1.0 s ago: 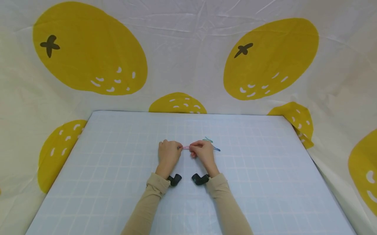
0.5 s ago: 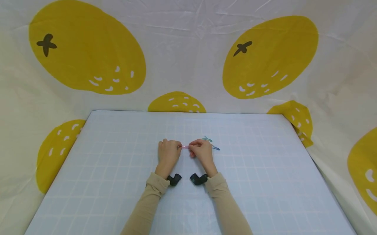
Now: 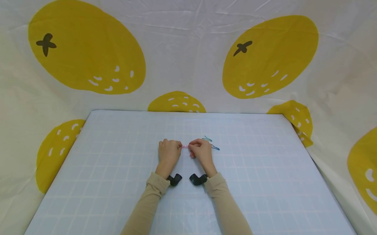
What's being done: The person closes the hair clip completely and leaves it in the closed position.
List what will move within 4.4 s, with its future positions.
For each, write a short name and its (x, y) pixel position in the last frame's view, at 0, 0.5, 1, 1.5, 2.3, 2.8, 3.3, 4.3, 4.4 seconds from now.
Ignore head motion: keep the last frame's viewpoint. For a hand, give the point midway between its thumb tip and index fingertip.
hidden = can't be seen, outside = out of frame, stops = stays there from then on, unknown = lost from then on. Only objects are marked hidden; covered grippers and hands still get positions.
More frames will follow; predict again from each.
left hand: (180, 147) (180, 146) (183, 144) (195, 146) (212, 148) (212, 148) (213, 151) (212, 147) (212, 147)
right hand: (188, 146) (188, 145) (192, 142) (204, 137) (221, 138) (218, 148) stops

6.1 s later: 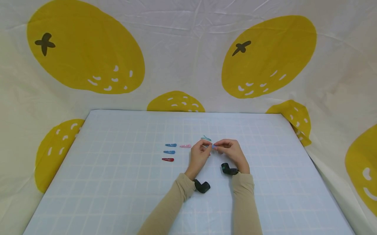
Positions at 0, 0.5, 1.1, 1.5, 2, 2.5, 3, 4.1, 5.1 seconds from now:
blue hair clip: (213, 146) (212, 147) (209, 149) (205, 153) (199, 157) (195, 160) stops
left hand: (212, 146) (211, 147) (208, 151) (205, 154) (200, 158) (195, 161) (193, 160) (189, 159) (189, 163)
right hand: (214, 147) (214, 148) (211, 151) (206, 154) (201, 159) (198, 161) (197, 160) (194, 158) (196, 164)

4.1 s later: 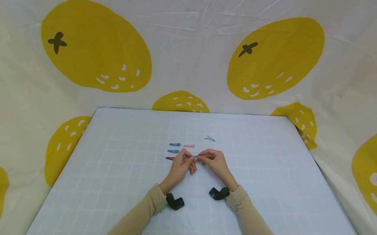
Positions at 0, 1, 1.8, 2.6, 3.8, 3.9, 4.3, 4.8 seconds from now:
blue hair clip: (196, 157) (196, 160) (197, 160) (196, 157) (192, 152) (191, 151) (189, 151) (188, 152)
left hand: (193, 159) (193, 162) (194, 161) (193, 160) (186, 154) stops

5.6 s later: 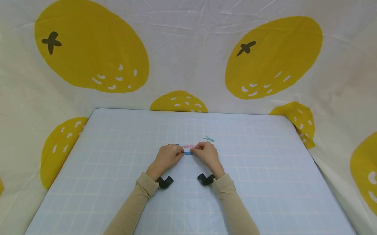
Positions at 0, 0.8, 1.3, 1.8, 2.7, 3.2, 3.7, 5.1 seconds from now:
left hand: (183, 154) (188, 150) (198, 144) (204, 138) (204, 141) (204, 137) (207, 134) (202, 136)
right hand: (193, 152) (197, 145) (211, 137) (214, 137) (212, 140) (212, 138) (214, 136) (212, 138)

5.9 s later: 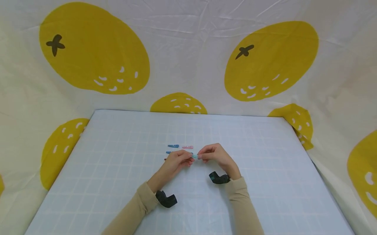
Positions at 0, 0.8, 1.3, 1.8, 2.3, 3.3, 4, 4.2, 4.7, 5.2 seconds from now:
mint green hair clip: (194, 157) (192, 168) (191, 169) (190, 167) (190, 166) (188, 160) stops
left hand: (192, 156) (188, 170) (188, 170) (187, 169) (187, 168) (184, 161) stops
right hand: (198, 157) (194, 169) (194, 169) (193, 168) (193, 168) (192, 161) stops

